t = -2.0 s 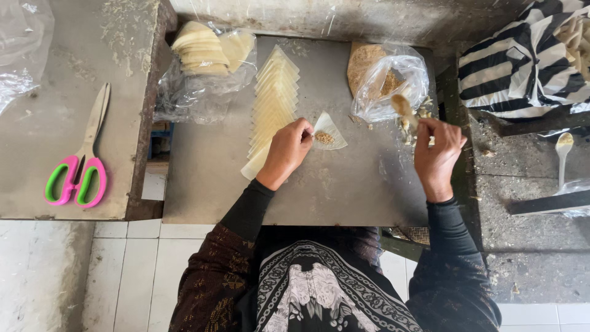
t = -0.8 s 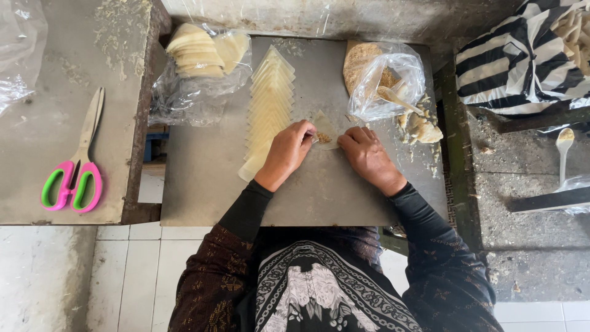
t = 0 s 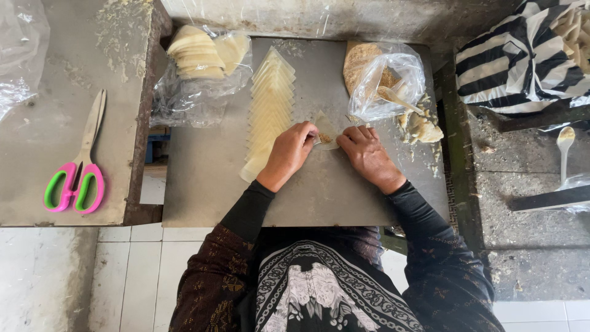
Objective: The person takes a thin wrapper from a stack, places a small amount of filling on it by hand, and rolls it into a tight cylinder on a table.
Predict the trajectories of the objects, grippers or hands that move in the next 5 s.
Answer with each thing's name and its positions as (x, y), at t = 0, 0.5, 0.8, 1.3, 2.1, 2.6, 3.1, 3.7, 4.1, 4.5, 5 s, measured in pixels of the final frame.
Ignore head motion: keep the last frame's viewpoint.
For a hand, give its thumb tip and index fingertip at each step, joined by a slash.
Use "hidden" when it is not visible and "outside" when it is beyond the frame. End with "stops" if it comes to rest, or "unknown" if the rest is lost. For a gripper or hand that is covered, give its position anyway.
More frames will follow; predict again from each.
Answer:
left hand: (315, 139)/(313, 132) (315, 140)/(314, 133) (315, 141)/(315, 133) (314, 142)/(316, 135) (318, 143)/(318, 135) (319, 140)/(316, 136) (319, 150)/(315, 140) (319, 138)/(315, 135) (317, 138)/(314, 136) (315, 134)/(313, 131) (309, 126)/(308, 118)
right hand: (346, 147)/(340, 140) (339, 136)/(338, 130) (332, 141)/(333, 132) (329, 145)/(329, 137) (330, 148)/(327, 136) (330, 143)/(327, 136) (329, 147)/(327, 140) (325, 142)/(326, 137) (327, 140)/(327, 136) (331, 138)/(323, 131) (332, 136)/(322, 114)

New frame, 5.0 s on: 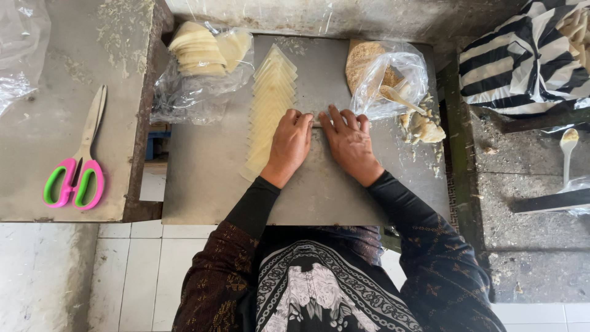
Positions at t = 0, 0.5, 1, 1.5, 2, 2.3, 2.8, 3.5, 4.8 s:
thin triangular pastry wrapper: hidden hidden hidden (267, 171) (267, 171) (270, 163) (347, 91) (323, 102) (326, 112)
left hand: (311, 124)/(310, 116) (308, 122)/(307, 115) (302, 119)/(302, 111) (242, 156)/(238, 150) (256, 173)/(248, 173) (268, 161)/(264, 163) (296, 130)/(294, 132) (312, 109)/(306, 102) (311, 115)/(306, 110)
right hand: (334, 134)/(323, 112) (338, 122)/(324, 106) (387, 101)/(389, 96) (553, 60)/(548, 54) (278, 189)/(278, 169) (272, 172)/(275, 154) (350, 84)/(349, 80) (328, 122)/(328, 110) (405, 100)/(406, 105)

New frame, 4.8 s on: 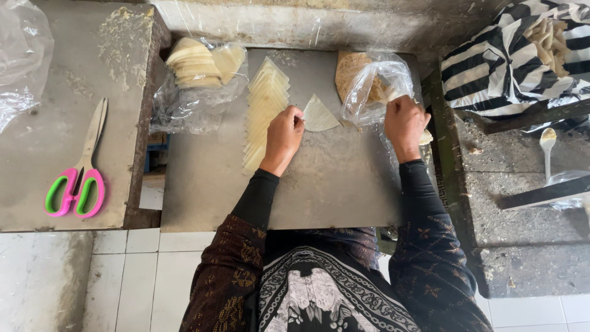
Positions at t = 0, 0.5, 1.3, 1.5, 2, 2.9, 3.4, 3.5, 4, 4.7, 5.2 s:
small plastic spoon: (393, 96) (379, 117) (325, 114) (324, 116) (369, 113) (377, 97) stops
left hand: (304, 121)/(300, 116) (302, 121)/(298, 115) (301, 120)/(298, 116) (301, 119)/(298, 116) (300, 115)/(299, 113) (306, 119)/(306, 110) (307, 121)/(307, 113) (306, 120)/(307, 113) (307, 121)/(308, 115) (309, 121)/(311, 117) (312, 125)/(312, 118)
right hand: (392, 105)/(394, 109) (395, 124)/(393, 124) (343, 120)/(338, 112) (346, 121)/(339, 111) (385, 118)/(387, 117) (336, 128)/(328, 120) (340, 120)/(331, 113) (340, 125)/(333, 118) (334, 122)/(328, 115) (320, 125)/(319, 118) (322, 128)/(320, 116)

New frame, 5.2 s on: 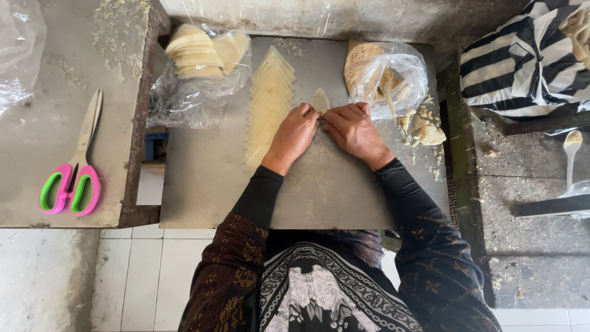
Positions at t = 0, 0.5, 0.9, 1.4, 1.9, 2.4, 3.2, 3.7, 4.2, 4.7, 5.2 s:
thin triangular pastry wrapper: (320, 103) (321, 104) (323, 115) (323, 123) (323, 120) (321, 116) (321, 117) (322, 113) (319, 102) (321, 98) (492, 70)
left hand: (317, 122)/(317, 115) (317, 120)/(317, 115) (317, 124)/(314, 124) (316, 120)/(314, 115) (319, 125)/(315, 122) (319, 118)/(315, 116) (316, 112)/(314, 111) (316, 111)/(313, 110) (304, 114)/(312, 95) (306, 114)/(316, 94) (254, 166)/(247, 154)
right hand: (327, 126)/(326, 114) (325, 128)/(325, 115) (331, 126)/(326, 119) (329, 127)/(326, 121) (325, 129)/(325, 121) (325, 126)/(326, 118) (330, 119)/(327, 114) (337, 123)/(329, 111) (335, 105)/(327, 83) (327, 100)/(326, 89) (497, 85)/(493, 91)

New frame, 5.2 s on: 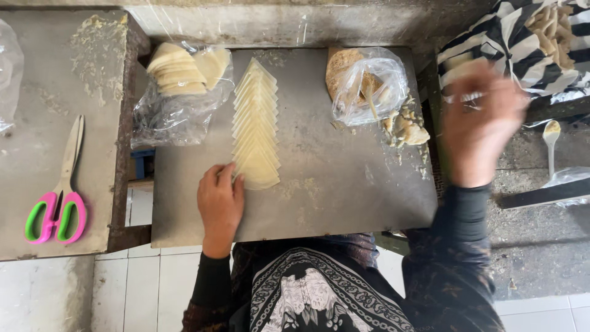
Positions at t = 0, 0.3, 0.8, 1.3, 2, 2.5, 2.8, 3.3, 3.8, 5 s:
small plastic spoon: (370, 100) (370, 100) (370, 100) (370, 100) (370, 100) (370, 90) (372, 90) (377, 91) (383, 98) (311, 131)
thin triangular pastry wrapper: (259, 173) (259, 173) (259, 173) (274, 151) (303, 115) (309, 125) (308, 127) stops
left hand: (241, 175)/(233, 164) (243, 177)/(233, 170) (245, 173)/(227, 157) (248, 162)/(243, 148) (287, 121)/(286, 116) (296, 127)/(289, 120) (295, 131)/(290, 125) (292, 130)/(290, 125) (291, 132)/(288, 123) (286, 131)/(285, 125)
right hand: (472, 84)/(468, 90) (578, 37)/(574, 35) (263, 193)/(262, 169) (284, 138)/(285, 136) (300, 135)/(299, 128) (372, 104)/(383, 101) (373, 105)/(379, 101) (374, 103)/(377, 105) (397, 113)/(397, 112) (336, 140)/(329, 127)

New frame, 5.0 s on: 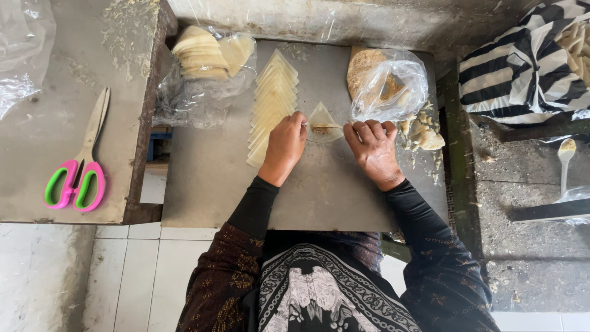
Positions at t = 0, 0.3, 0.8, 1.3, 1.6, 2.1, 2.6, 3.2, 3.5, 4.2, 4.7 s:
small plastic spoon: (330, 126) (334, 120) (397, 97) (392, 102) stops
left hand: (303, 126)/(302, 120) (303, 125)/(303, 119) (305, 124)/(306, 116) (308, 127)/(310, 116) (309, 129)/(311, 117) (309, 130)/(312, 120) (315, 140)/(316, 127) (313, 137)/(315, 130) (317, 133)/(316, 129) (319, 135)/(316, 131) (320, 130)/(316, 125)
right hand: (353, 138)/(347, 124) (362, 129)/(356, 122) (415, 104)/(417, 105) (345, 136)/(337, 129) (341, 134)/(331, 126) (325, 134)/(324, 126) (328, 139)/(324, 128) (328, 134)/(325, 127) stops

